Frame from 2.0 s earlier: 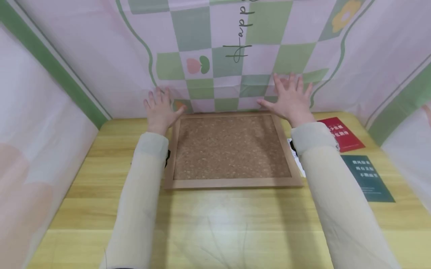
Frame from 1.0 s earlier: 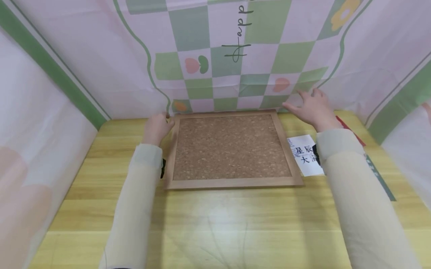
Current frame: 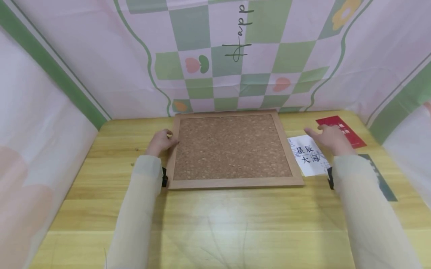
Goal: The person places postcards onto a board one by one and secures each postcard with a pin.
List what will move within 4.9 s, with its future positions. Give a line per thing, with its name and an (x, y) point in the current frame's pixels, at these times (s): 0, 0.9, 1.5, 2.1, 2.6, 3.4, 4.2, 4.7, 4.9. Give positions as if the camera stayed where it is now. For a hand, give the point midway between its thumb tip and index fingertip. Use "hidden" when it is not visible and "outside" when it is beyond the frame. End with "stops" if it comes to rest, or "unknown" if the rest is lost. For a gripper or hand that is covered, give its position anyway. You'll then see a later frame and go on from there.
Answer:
right hand: (322, 128) (321, 149) (321, 152) (321, 152) (322, 152) (319, 154) (323, 150) (325, 144) (324, 142)

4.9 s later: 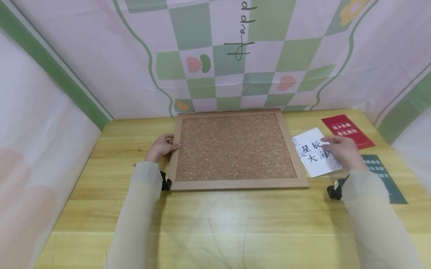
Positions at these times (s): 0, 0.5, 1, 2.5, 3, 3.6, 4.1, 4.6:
white postcard with black characters: (316, 152) (320, 149) (323, 139) (292, 126) (283, 119) (264, 116) (244, 121) (229, 130)
right hand: (330, 142) (337, 137) (342, 129) (310, 117) (301, 114) (282, 113) (264, 118) (246, 126)

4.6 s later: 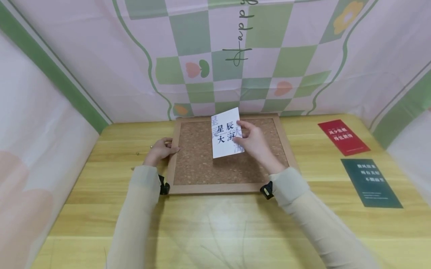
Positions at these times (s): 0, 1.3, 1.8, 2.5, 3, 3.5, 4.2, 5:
white postcard with black characters: (227, 133) (199, 147) (195, 151) (192, 153) stops
right hand: (244, 130) (215, 148) (211, 151) (210, 154) (209, 155) (209, 157) (209, 156) (207, 160)

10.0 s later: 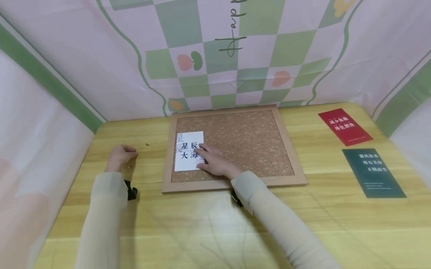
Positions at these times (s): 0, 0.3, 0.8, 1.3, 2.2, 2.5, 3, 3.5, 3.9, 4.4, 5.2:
small metal pin: (136, 152) (136, 152) (137, 152) (136, 153) (139, 152) (140, 151) (142, 145) (151, 138) (162, 135) (180, 131) (187, 132)
left hand: (145, 153) (145, 153) (145, 152) (144, 153) (147, 154) (147, 154) (149, 147) (159, 138) (170, 135) (189, 130) (195, 130)

